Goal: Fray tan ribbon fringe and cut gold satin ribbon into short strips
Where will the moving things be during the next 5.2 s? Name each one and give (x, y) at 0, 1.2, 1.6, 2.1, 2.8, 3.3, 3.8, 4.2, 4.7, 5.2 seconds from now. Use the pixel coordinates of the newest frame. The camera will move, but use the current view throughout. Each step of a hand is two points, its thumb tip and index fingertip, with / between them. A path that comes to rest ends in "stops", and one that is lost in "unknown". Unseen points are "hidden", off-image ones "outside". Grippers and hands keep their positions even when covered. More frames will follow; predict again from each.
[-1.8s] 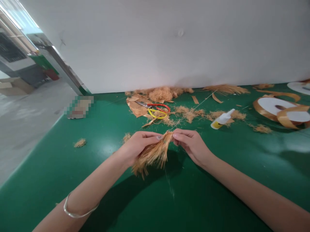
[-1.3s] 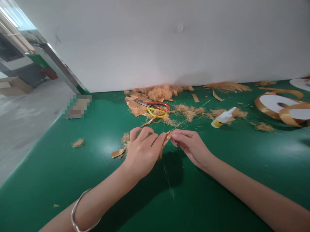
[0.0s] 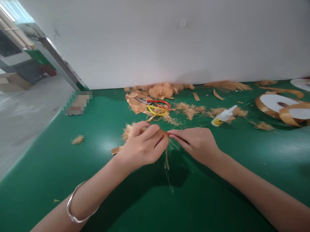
frayed tan ribbon fringe on a thin wire stem: (164, 137) (151, 163) (122, 155) (148, 169) (120, 174) (121, 164) (151, 179) (147, 167) (144, 131) (130, 134)
left hand: (161, 138)/(167, 140) (165, 149)/(154, 158) (160, 143)/(156, 150) (168, 147)/(169, 160) (160, 152)/(159, 159) (165, 149)/(160, 154) (172, 153)/(168, 165) (166, 147)/(160, 163) (138, 131)/(139, 136) (127, 136)/(128, 137)
right hand: (172, 137)/(167, 134) (172, 144)/(168, 144) (171, 142)/(171, 141) (174, 148)/(171, 145) (178, 149)/(171, 144) (180, 147)/(171, 142) (183, 148)/(172, 143) (186, 131)/(180, 131) (195, 117)/(194, 120) (200, 122)/(196, 109)

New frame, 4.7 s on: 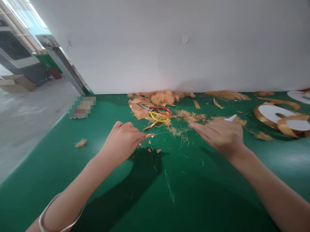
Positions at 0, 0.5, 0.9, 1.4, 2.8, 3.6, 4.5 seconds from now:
frayed tan ribbon fringe on a thin wire stem: (147, 137) (134, 139) (148, 155) (144, 159) (105, 172) (105, 179) (102, 159)
left hand: (141, 137)/(142, 142) (131, 141)/(132, 142) (141, 154)/(142, 155) (143, 162)/(142, 155) (147, 164)/(149, 166) (151, 168)/(152, 171) (131, 156)/(137, 163)
right hand: (197, 126)/(195, 128) (201, 130)/(198, 118) (165, 154)/(162, 156) (165, 155)/(164, 159) (163, 162)/(162, 167) (160, 166)/(158, 167) (167, 163)/(164, 162)

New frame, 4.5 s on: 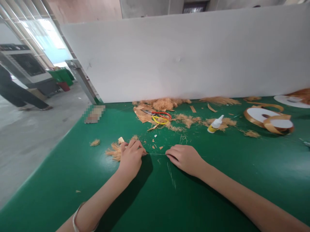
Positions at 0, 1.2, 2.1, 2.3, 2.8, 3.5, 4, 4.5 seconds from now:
frayed tan ribbon fringe on a thin wire stem: (116, 151) (118, 150) (120, 149) (120, 149) (119, 149) (149, 119) (156, 107) (149, 134)
left hand: (139, 150)/(144, 156) (148, 149)/(150, 150) (150, 149)/(150, 153) (150, 149)/(150, 152) (149, 149)/(147, 151) (140, 141)/(136, 127) (140, 142)/(137, 132) (152, 136)/(155, 125)
right hand: (169, 154)/(167, 156) (183, 150)/(181, 152) (183, 150)/(181, 151) (183, 150)/(181, 151) (184, 150)/(181, 152) (195, 134)/(192, 137) (196, 133)/(192, 132) (189, 140)/(184, 140)

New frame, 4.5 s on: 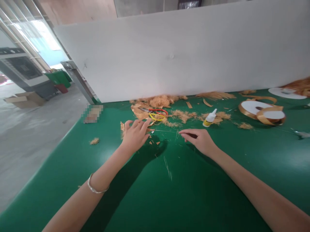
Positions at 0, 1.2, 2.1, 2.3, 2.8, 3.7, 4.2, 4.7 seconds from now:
frayed tan ribbon fringe on a thin wire stem: (145, 131) (140, 139) (129, 125) (130, 126) (137, 128) (141, 131) (145, 133) (145, 134)
left hand: (148, 132)/(151, 121) (129, 131)/(125, 128) (128, 129)/(128, 135) (128, 129)/(128, 136) (135, 132)/(135, 135) (138, 134)/(137, 138) (143, 136)/(141, 140) (143, 137)/(141, 141)
right hand: (183, 134)/(179, 135) (186, 133)/(183, 135) (171, 182)/(159, 152) (163, 166)/(159, 141) (167, 174)/(156, 145) (163, 156)/(157, 133) (158, 160)/(152, 131) (164, 158)/(158, 130)

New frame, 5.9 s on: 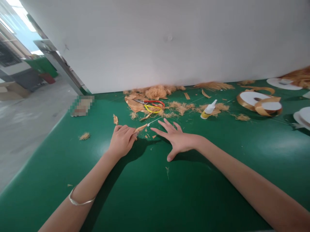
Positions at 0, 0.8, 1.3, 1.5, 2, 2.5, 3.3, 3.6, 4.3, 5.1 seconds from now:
frayed tan ribbon fringe on a thin wire stem: (139, 130) (140, 129) (140, 130) (140, 130) (140, 130) (140, 131) (141, 131) (141, 131) (140, 130) (127, 127)
left hand: (136, 132)/(135, 137) (136, 133)/(135, 137) (136, 133)/(135, 137) (137, 133)/(135, 138) (137, 133)/(135, 138) (137, 133)/(136, 137) (137, 134)/(136, 137) (138, 134)/(137, 137) (136, 133)/(136, 137) (128, 126)/(131, 131)
right hand: (166, 166)/(150, 131) (165, 191)/(138, 149) (167, 196)/(137, 153) (169, 172)/(149, 134) (167, 172)/(148, 137) (167, 170)/(149, 134) (165, 179)/(143, 140) (161, 161)/(148, 127) (164, 143)/(161, 120) (170, 121)/(172, 124)

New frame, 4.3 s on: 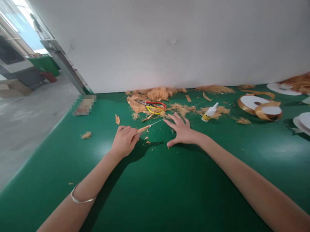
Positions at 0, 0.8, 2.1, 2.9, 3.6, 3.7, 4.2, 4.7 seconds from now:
frayed tan ribbon fringe on a thin wire stem: (142, 130) (130, 127) (135, 132) (139, 133) (139, 134) (139, 134) stops
left hand: (138, 133)/(138, 137) (130, 126)/(133, 131) (135, 131)/(136, 139) (138, 133)/(139, 140) stops
right hand: (166, 143)/(163, 120) (172, 122)/(174, 125) (156, 147)/(163, 141) (160, 138)/(168, 134) (161, 133)/(168, 130) (159, 143)/(166, 139) (162, 116)/(166, 116) unknown

